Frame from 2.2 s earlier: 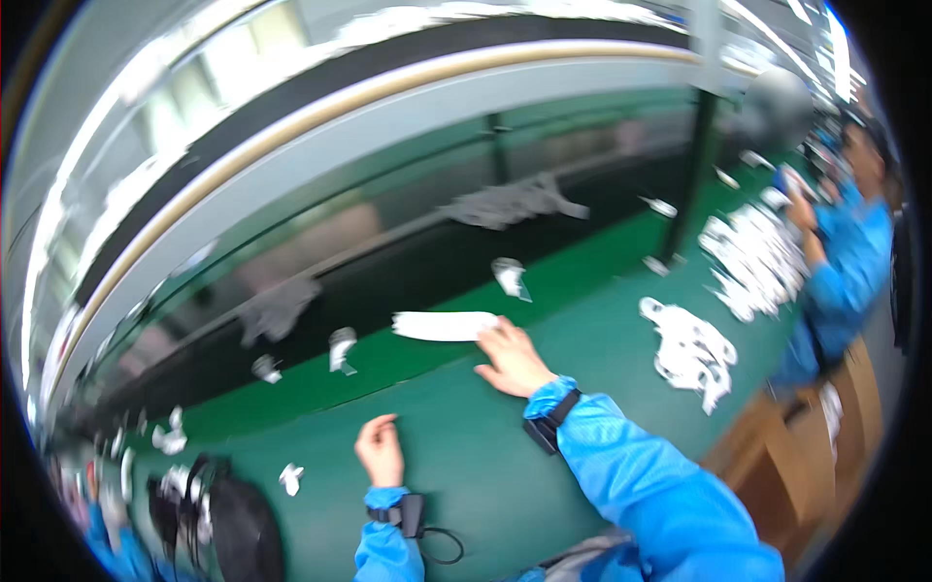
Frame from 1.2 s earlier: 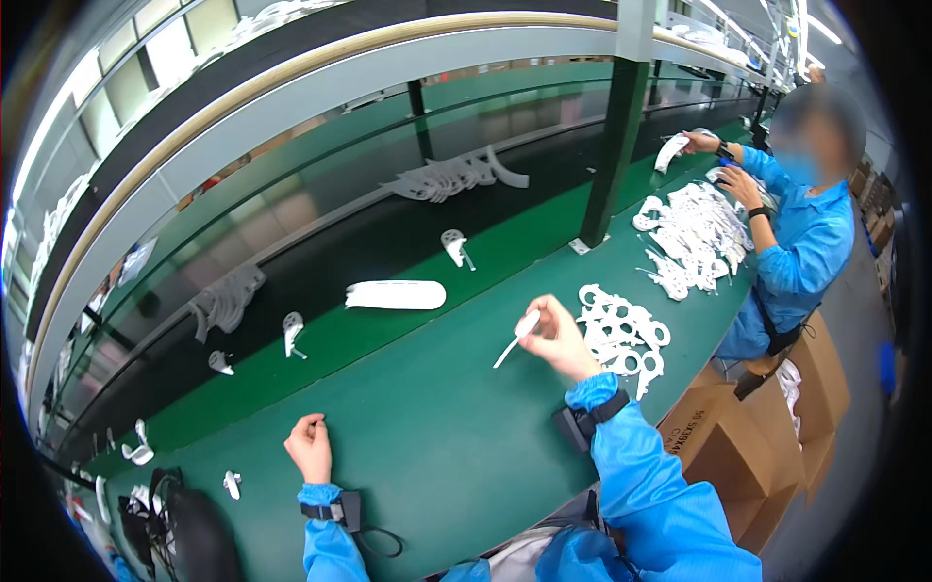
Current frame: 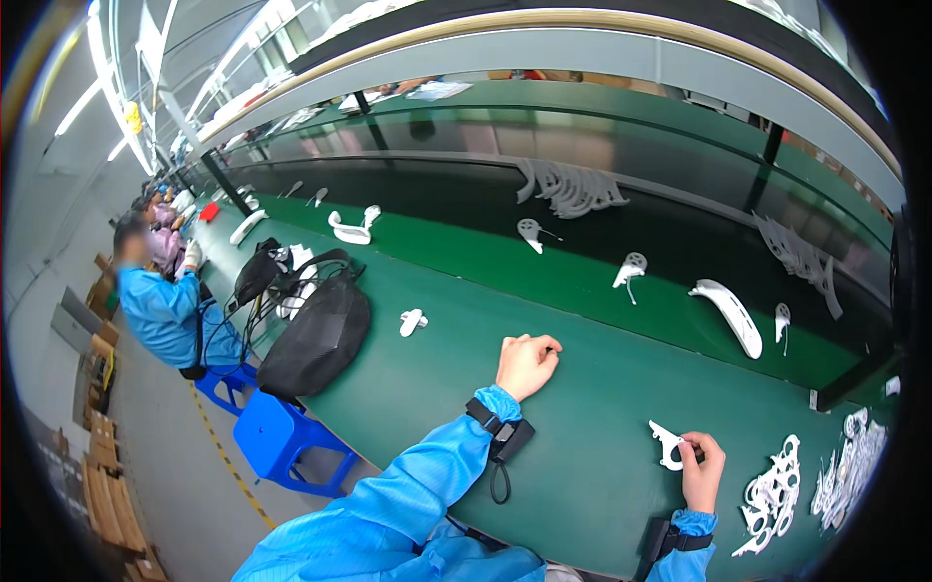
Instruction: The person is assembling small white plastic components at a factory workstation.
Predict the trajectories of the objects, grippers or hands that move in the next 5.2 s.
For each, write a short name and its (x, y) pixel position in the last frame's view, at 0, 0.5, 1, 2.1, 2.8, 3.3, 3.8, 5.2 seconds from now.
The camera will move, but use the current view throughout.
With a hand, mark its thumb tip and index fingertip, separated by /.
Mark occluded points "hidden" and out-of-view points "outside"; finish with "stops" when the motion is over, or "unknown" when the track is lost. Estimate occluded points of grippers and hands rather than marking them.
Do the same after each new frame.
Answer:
white plastic ring bracket: (667, 444) (662, 456) (642, 457) (640, 439) (630, 438) (574, 445) (547, 450) (546, 452)
long curved white plastic shell: (349, 233) (349, 233) (349, 229) (499, 381) (522, 358) (522, 436) stops
left hand: (551, 352)/(555, 350) (396, 236)/(398, 215) (348, 246)/(345, 227) (450, 372)/(460, 362) (527, 372)/(512, 365) (513, 411)/(538, 386) (529, 442)/(547, 433) (524, 463)/(539, 438)
right hand: (682, 446)/(683, 440) (673, 473)/(691, 455) (633, 479)/(640, 463) (642, 468)/(646, 462) (633, 466)/(640, 461) (570, 471)/(579, 468) (550, 474)/(560, 467) (530, 491)/(550, 462)

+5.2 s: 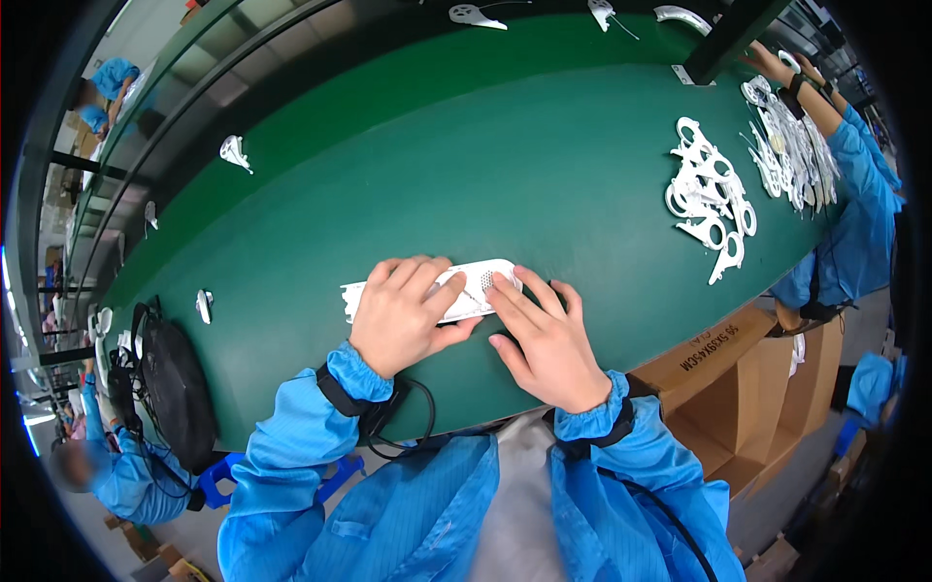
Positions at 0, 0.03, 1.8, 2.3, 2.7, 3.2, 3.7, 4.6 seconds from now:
long curved white plastic shell: (437, 292) (436, 295) (478, 28) stops
white plastic ring bracket: hidden hidden (682, 198) (656, 201) (514, 182) (482, 212) (478, 212) (358, 285)
left hand: (468, 318)/(460, 280) (468, 319)/(460, 281) (309, 290)/(305, 277) (383, 303)/(374, 273) (412, 273)/(411, 244) (420, 273)/(420, 250) (413, 270)/(393, 217) (163, 304)/(146, 300)
right hand: (500, 342)/(495, 297) (500, 344)/(494, 298) (670, 234)/(684, 214) (666, 214)/(672, 181) (510, 181)/(514, 147) (471, 217)/(467, 178) (471, 211)/(467, 203) (382, 283)/(365, 275)

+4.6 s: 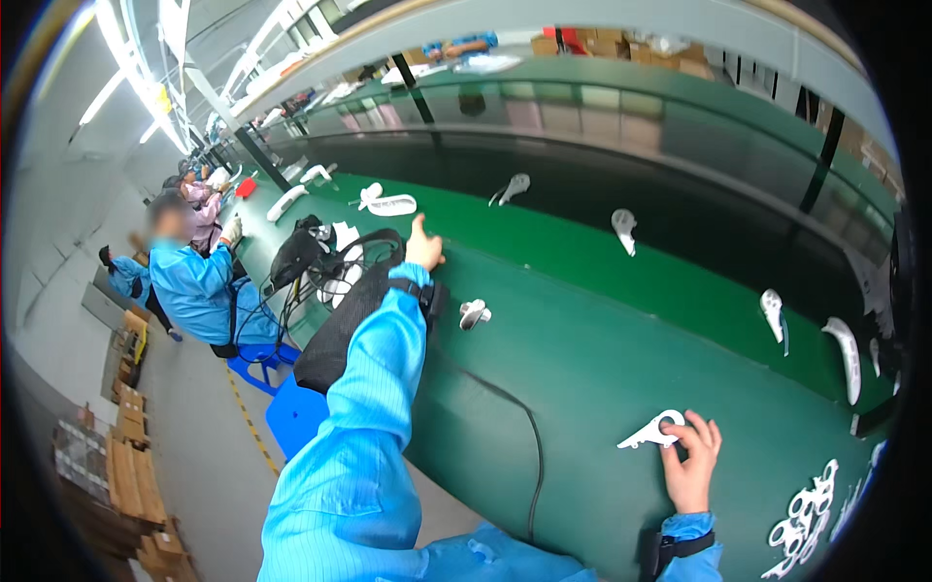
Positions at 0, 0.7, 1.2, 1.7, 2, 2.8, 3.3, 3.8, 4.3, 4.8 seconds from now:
white plastic ring bracket: (654, 431) (643, 441) (626, 421) (751, 416) (740, 433) (621, 421) (594, 404) (593, 406) (583, 406) hidden
long curved white plastic shell: (390, 205) (397, 204) (469, 219) (741, 449) (731, 502) (622, 413) (600, 393) (605, 390) (589, 394) (559, 392)
left hand: (435, 239)/(420, 215) (417, 219)/(401, 201) (452, 215)/(451, 203) (699, 414)/(705, 409) (668, 357)/(675, 348) (588, 355)/(600, 355) (577, 396)/(595, 389) (582, 397)/(593, 393) (564, 421)/(583, 399) (569, 422)/(587, 399)
right hand: (669, 445)/(668, 432) (662, 454)/(658, 443) (641, 436)/(641, 422) (743, 440)/(741, 423) (737, 460)/(730, 446) (615, 437)/(623, 427) (601, 426)/(607, 418) (588, 425)/(598, 416) (576, 434)/(594, 416) (579, 441)/(596, 415)

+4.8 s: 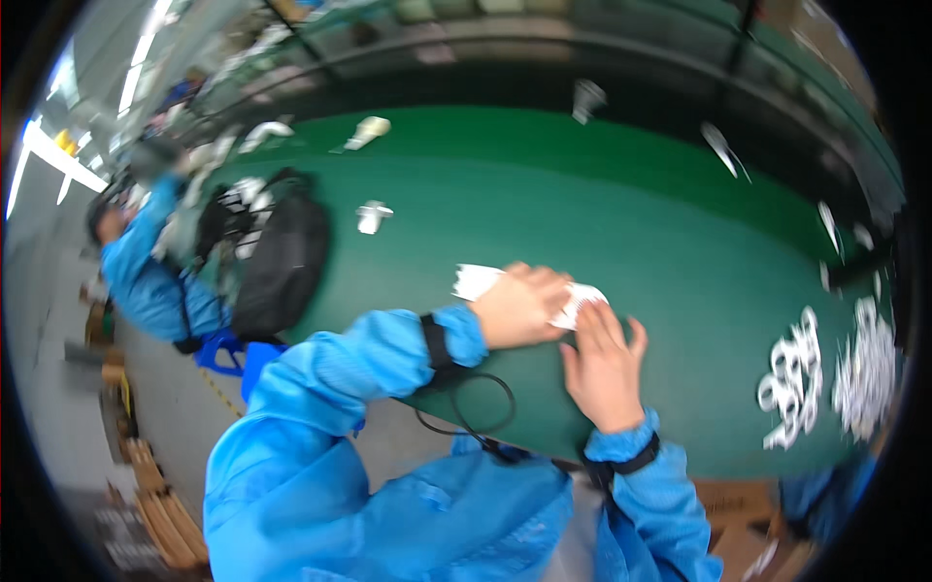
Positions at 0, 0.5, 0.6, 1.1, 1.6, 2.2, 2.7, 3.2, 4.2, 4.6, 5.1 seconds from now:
long curved white plastic shell: (532, 295) (510, 300) (514, 289) (578, 124) (607, 117) stops
white plastic ring bracket: hidden hidden hidden hidden hidden (790, 319) (648, 328) (617, 303) (521, 248) (570, 216) (486, 289)
long curved white plastic shell: (265, 134) (265, 134) (265, 134) (265, 134) (265, 134) (265, 134) (265, 134) (265, 134) (316, 118) (437, 266) (425, 275)
left hand: (553, 327)/(567, 296) (556, 321)/(563, 284) (544, 295)/(546, 258) (525, 221)/(530, 220) (517, 217)/(523, 219) (456, 218)/(464, 219) (444, 213)/(453, 214) (455, 207)/(468, 207) (331, 122)/(338, 112) (471, 293)/(486, 250) (451, 291)/(464, 276)
right hand: (570, 348)/(583, 314) (587, 323)/(584, 308) (591, 312)/(588, 298) (641, 185)/(648, 162) (763, 286)/(773, 269) (786, 355)/(797, 323) (668, 368)/(692, 297) (615, 333)/(619, 309) (528, 281)/(535, 272) (579, 246)/(584, 243) (492, 314)/(505, 306)

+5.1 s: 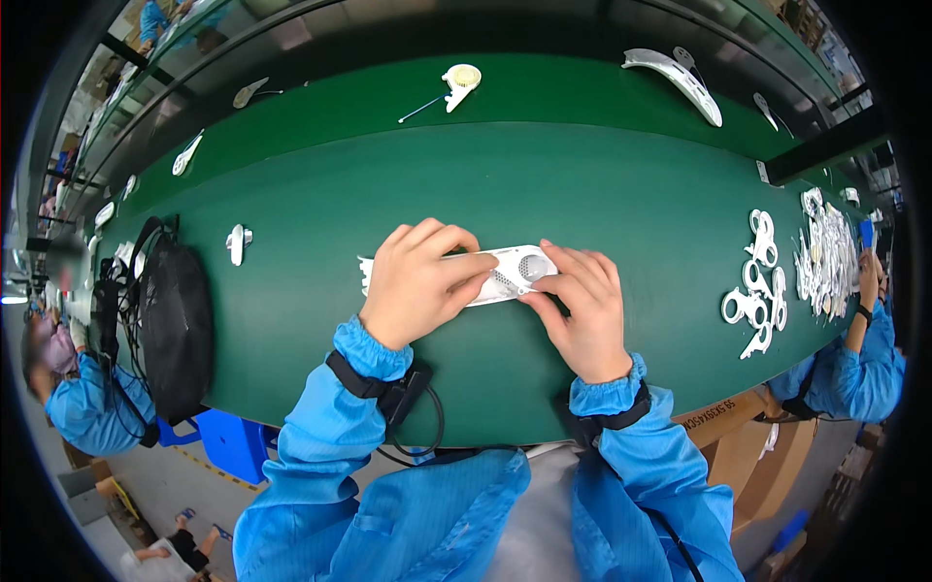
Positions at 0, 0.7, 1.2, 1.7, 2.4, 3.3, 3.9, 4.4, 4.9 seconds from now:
long curved white plastic shell: (459, 276) (477, 267) (504, 255) (459, 262) (481, 264) (496, 77) (689, 79) stops
left hand: (473, 282)/(487, 262) (465, 267)/(485, 256) (473, 271)/(491, 244) (478, 297)/(497, 253) (470, 295)/(494, 251) (370, 226)/(373, 214) (333, 223)/(340, 218) (318, 226)/(324, 225) (301, 232)/(308, 224)
right hand: (528, 295)/(543, 284) (522, 294)/(538, 284) (510, 287)/(526, 274) (514, 330)/(524, 274) (516, 325)/(520, 271) (560, 123)/(565, 106) (705, 257)/(715, 242) (726, 275)/(742, 258) (755, 280)/(748, 275)

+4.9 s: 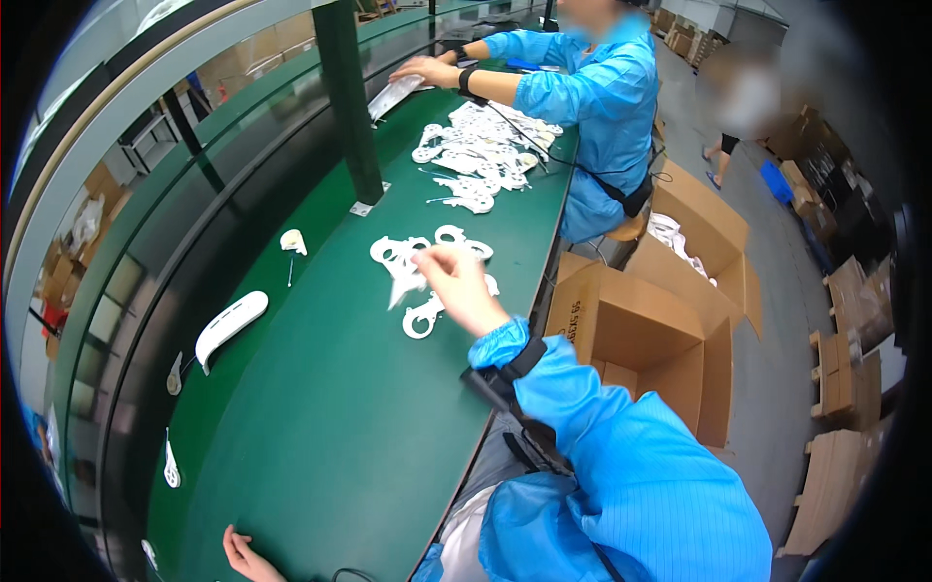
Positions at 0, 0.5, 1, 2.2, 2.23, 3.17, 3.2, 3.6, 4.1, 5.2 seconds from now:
white plastic ring bracket: (406, 275) (352, 408) (347, 407) hidden hidden hidden hidden hidden hidden hidden
left hand: (234, 535)/(235, 528) (223, 552)/(207, 540) (220, 557)/(208, 546) (251, 548)/(251, 545) (250, 549)/(251, 545) (249, 558)/(252, 556) (249, 559)/(255, 558) (250, 562)/(253, 562) outside/(249, 581) outside
right hand: (408, 270)/(407, 271) (371, 397)/(366, 369) (370, 410)/(350, 377) unknown

